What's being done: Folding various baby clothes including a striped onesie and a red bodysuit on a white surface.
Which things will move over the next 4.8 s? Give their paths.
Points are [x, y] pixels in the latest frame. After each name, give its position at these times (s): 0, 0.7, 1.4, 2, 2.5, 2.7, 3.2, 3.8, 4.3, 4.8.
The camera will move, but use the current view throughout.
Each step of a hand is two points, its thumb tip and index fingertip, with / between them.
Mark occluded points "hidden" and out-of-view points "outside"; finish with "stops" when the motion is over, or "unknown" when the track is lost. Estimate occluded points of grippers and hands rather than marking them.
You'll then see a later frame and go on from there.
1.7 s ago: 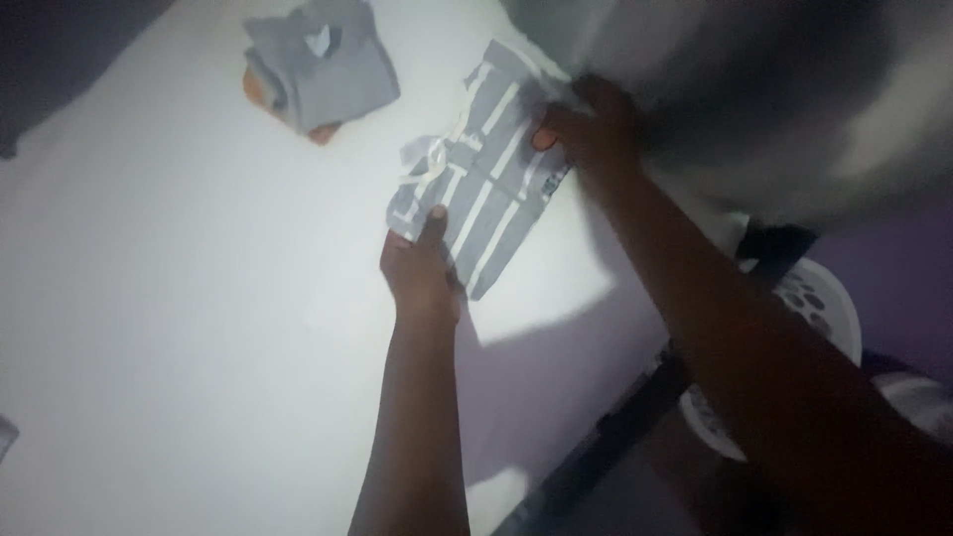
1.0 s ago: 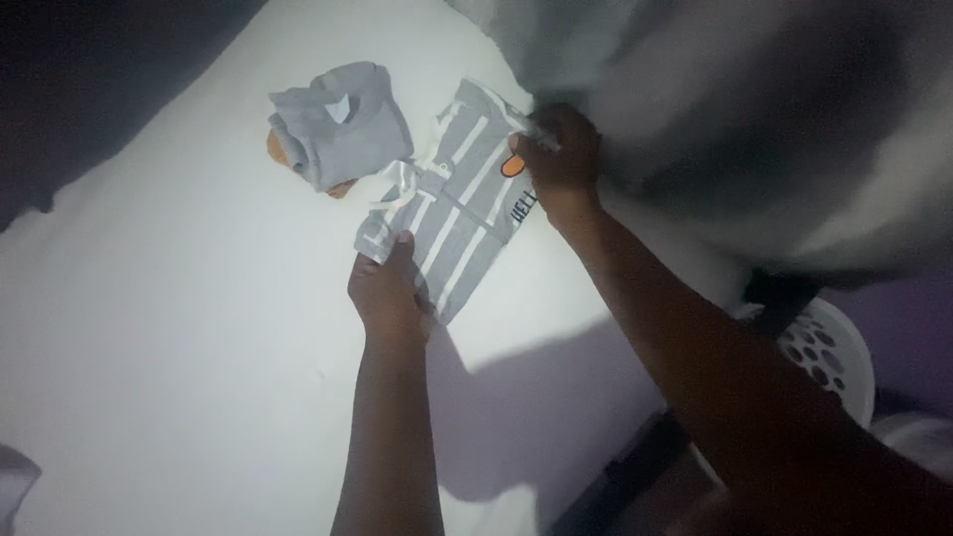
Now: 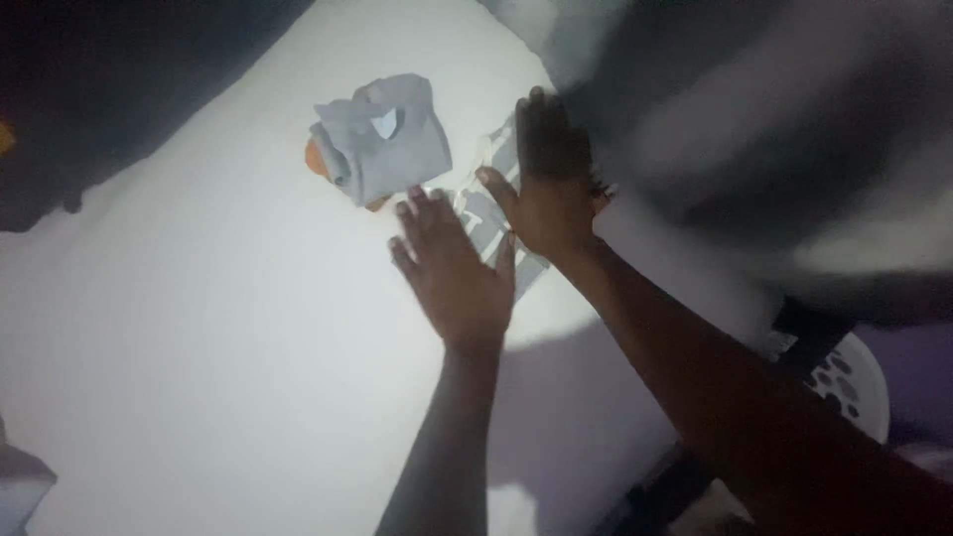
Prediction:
grey and white striped onesie: [499, 208] [449, 144] [449, 144] [449, 144] [449, 144] [449, 144] [449, 144] [449, 144] [567, 265] [572, 237]
folded grey and orange garment: [381, 141] [349, 110] [305, 115] [184, 72] [195, 75] [208, 84] [159, 113] [259, 216] stops
left hand: [503, 229]/[433, 189] [305, 117]/[305, 150] [287, 116]/[277, 133] [128, 47]/[157, 95] [157, 77]/[150, 110] [163, 59]/[159, 112] [132, 83]/[123, 143] [118, 164]/[84, 212] [526, 262]/[450, 270] [527, 250]/[490, 251]
right hand: [483, 175]/[524, 99] [383, 81]/[400, 46] [302, 92]/[323, 80] [164, 51]/outside [171, 47]/[214, 3] [195, 34]/[236, 11] [154, 84]/[195, 51] [262, 130]/[281, 91] [539, 181]/[534, 164] [537, 182]/[599, 137]

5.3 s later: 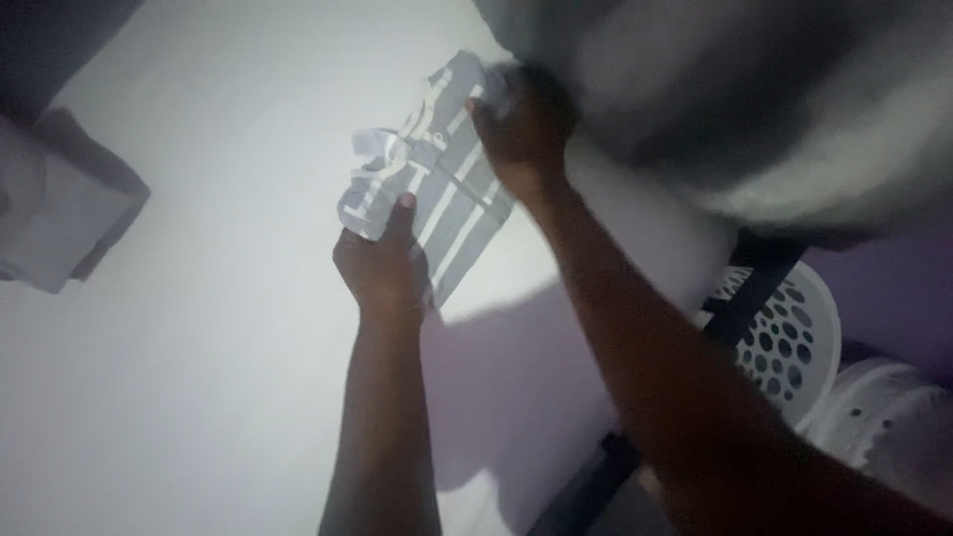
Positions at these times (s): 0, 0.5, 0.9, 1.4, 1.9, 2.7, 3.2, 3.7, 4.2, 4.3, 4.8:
grey and white striped onesie: [435, 176] [365, 127] [349, 114] [324, 104] [325, 101] stops
left hand: [406, 200]/[387, 194] [308, 161]/[300, 145] [278, 140]/[264, 130] [245, 107]/[203, 112] [291, 110]/[244, 99] [369, 217]/[293, 166] [219, 489]/[181, 449] outside unknown
right hand: [470, 100]/[495, 77] [413, 36]/[408, 23] [389, 13]/outside outside [382, 5]/outside [359, 144]/[394, 53] [209, 438]/[176, 367] outside outside outside unknown

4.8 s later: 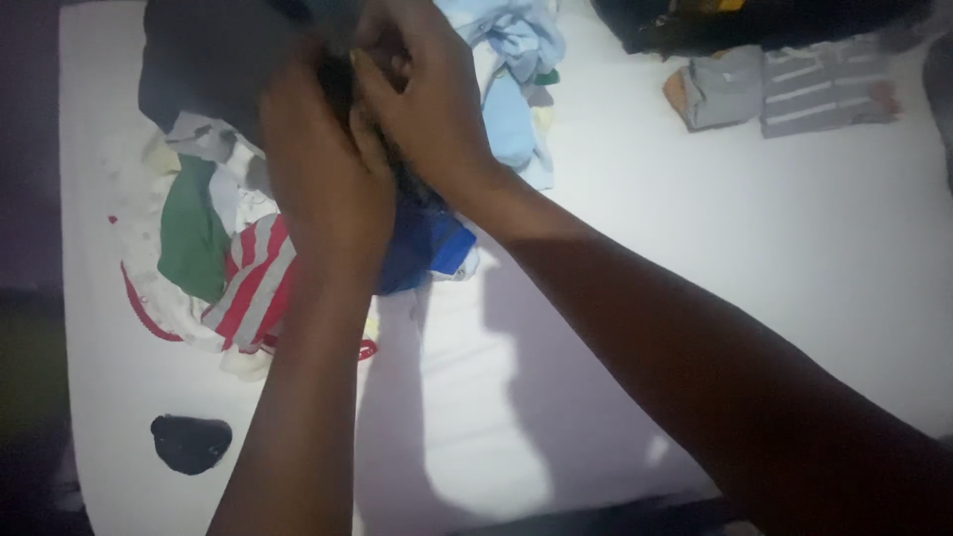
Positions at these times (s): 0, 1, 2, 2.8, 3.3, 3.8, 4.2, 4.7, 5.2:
dark grey baby pants: [343, 60] [457, 292] outside outside [911, 505] [938, 453] outside [698, 323] [717, 325]
left hand: [353, 104]/[317, 55] [456, 288]/[433, 250] [626, 469]/[620, 432] outside/[722, 477] [877, 500]/[900, 469] [798, 495]/[797, 450] outside [626, 254]/[623, 247] [639, 290]/[604, 281]
right hand: [359, 57]/[368, 30] [519, 361]/[511, 353] outside outside/[866, 527] outside outside outside [811, 234]/[804, 231] [756, 299]/[792, 257]

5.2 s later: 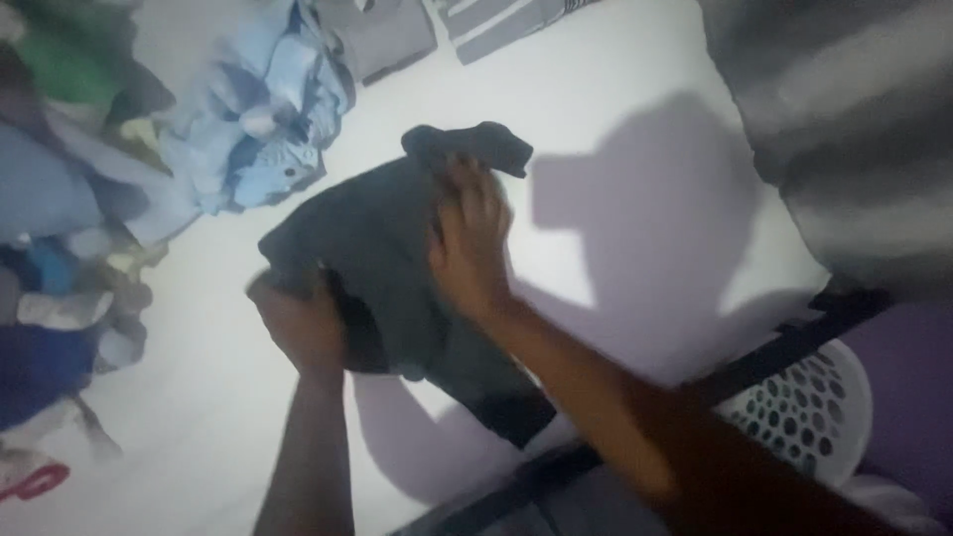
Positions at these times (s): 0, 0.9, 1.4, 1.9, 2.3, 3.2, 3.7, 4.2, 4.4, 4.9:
dark grey baby pants: [410, 275] [412, 284] [418, 286] [414, 268] [426, 272] [417, 262] [420, 258] [421, 253] stops
left hand: [318, 268]/[274, 273] [323, 282]/[296, 289] [322, 292]/[295, 300] [300, 299]/[282, 319] [328, 325]/[302, 344] [286, 256]/[276, 263] [291, 264]/[274, 264] [302, 265]/[279, 249] [296, 263]/[278, 252] [431, 233]/[400, 200]
right hand: [430, 233]/[430, 174] [464, 333]/[476, 322] [542, 333]/[562, 336] [558, 192]/[565, 199] [559, 198]/[558, 189] [464, 167]/[469, 144] [547, 125]/[548, 109] [521, 109]/[521, 102] [528, 96]/[530, 106] [416, 215]/[405, 171]

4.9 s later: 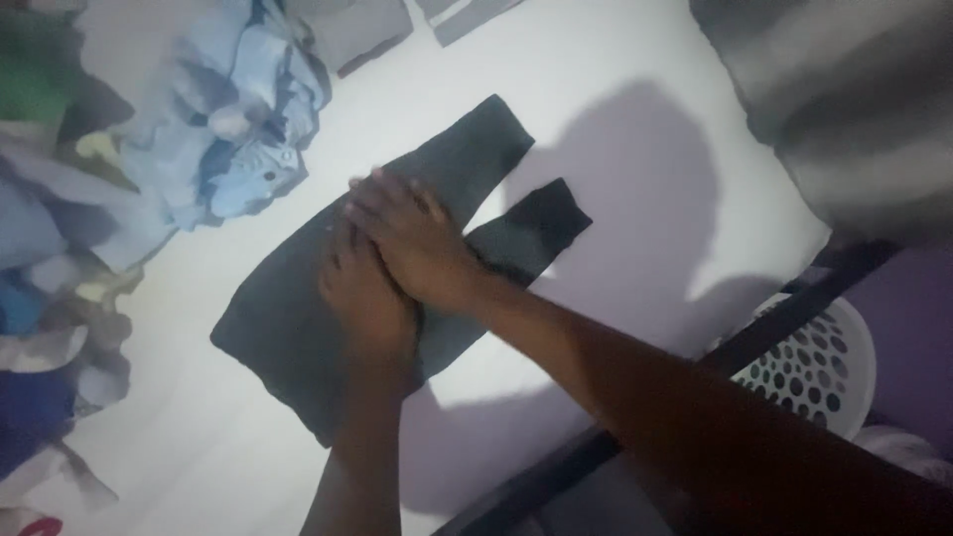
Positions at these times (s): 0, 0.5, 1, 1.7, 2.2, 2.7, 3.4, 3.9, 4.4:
dark grey baby pants: [395, 275] [407, 267] [440, 289] [464, 311] [465, 319] [466, 311] [433, 337] [426, 340] [422, 345]
left hand: [400, 258]/[363, 224] [331, 243]/[279, 217] [344, 333]/[329, 344] [423, 403]/[421, 391] [451, 373]/[427, 336] [476, 347]/[443, 313] [521, 264]/[523, 272] [502, 268]/[501, 275] [478, 289]/[470, 286]
right hand: [382, 240]/[365, 193] [445, 161]/[426, 120] [534, 186]/[534, 194] [574, 236]/[570, 238] [471, 313]/[470, 257] [528, 237]/[558, 185] [527, 256]/[538, 257] [504, 322]/[494, 299] [485, 290]/[493, 235]

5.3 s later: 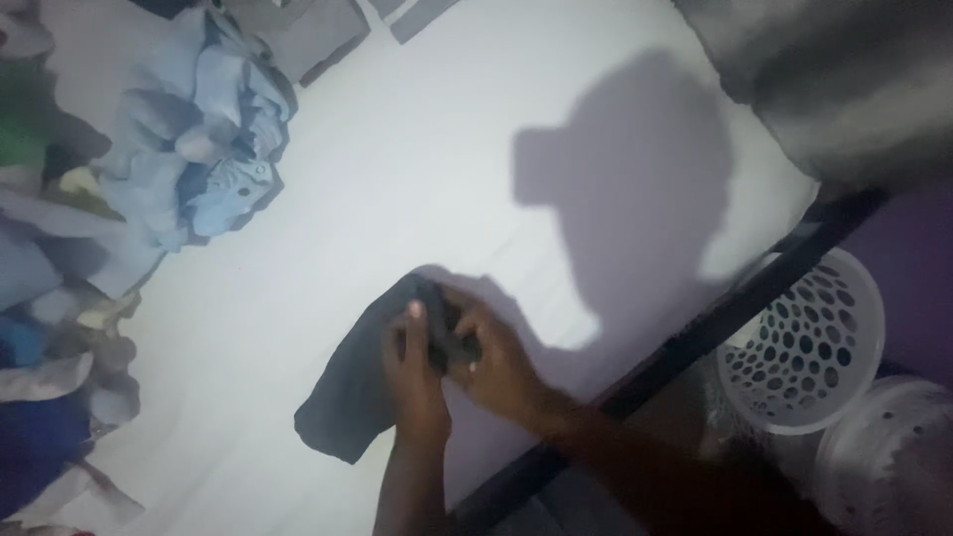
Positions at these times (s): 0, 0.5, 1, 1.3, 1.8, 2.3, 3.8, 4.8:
dark grey baby pants: [380, 365] [381, 371] [381, 369] [400, 350] [400, 341] [402, 337] [398, 371] [364, 387]
left hand: [410, 310]/[426, 316] [417, 371]/[408, 344] [385, 339]/[412, 340] [426, 318]/[429, 313] [447, 311]/[437, 317] [426, 319]/[408, 314] [450, 316]/[412, 308] [364, 390]/[371, 371]
right hand: [446, 354]/[457, 336] [429, 389]/[423, 317] [407, 366]/[425, 285] [500, 249]/[442, 268] [500, 222]/[449, 258] [449, 266]/[445, 245] [441, 348]/[437, 304] [390, 453]/[376, 393]

